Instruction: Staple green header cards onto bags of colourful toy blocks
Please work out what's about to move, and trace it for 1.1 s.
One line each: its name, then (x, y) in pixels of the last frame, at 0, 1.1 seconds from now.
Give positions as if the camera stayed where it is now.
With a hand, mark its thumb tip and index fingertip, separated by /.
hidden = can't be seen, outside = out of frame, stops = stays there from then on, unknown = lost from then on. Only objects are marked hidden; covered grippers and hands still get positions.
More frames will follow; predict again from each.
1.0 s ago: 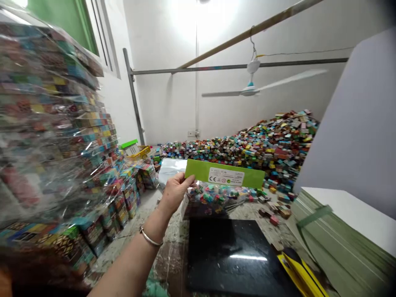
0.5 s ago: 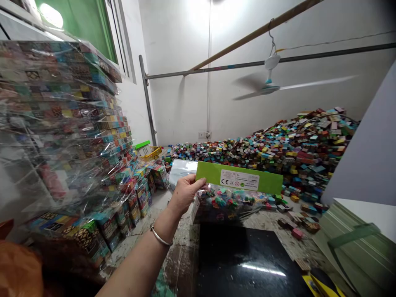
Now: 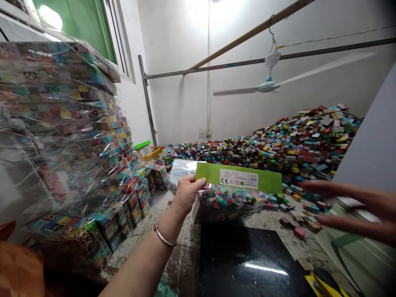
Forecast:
bag of colourful blocks with green header card: (235, 195) (258, 199)
left hand: (209, 179)/(208, 181) (224, 179)/(225, 176)

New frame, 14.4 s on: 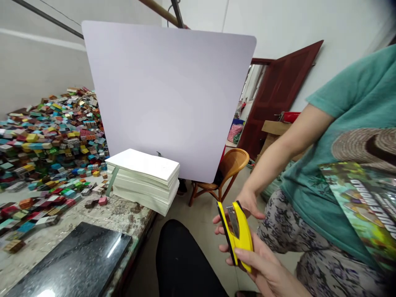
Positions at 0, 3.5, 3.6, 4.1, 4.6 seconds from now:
yellow and black stapler: (236, 235) (217, 217) stops
right hand: (236, 246)/(227, 222) (271, 202)/(266, 210) (249, 214)/(245, 214) outside (197, 293)/outside

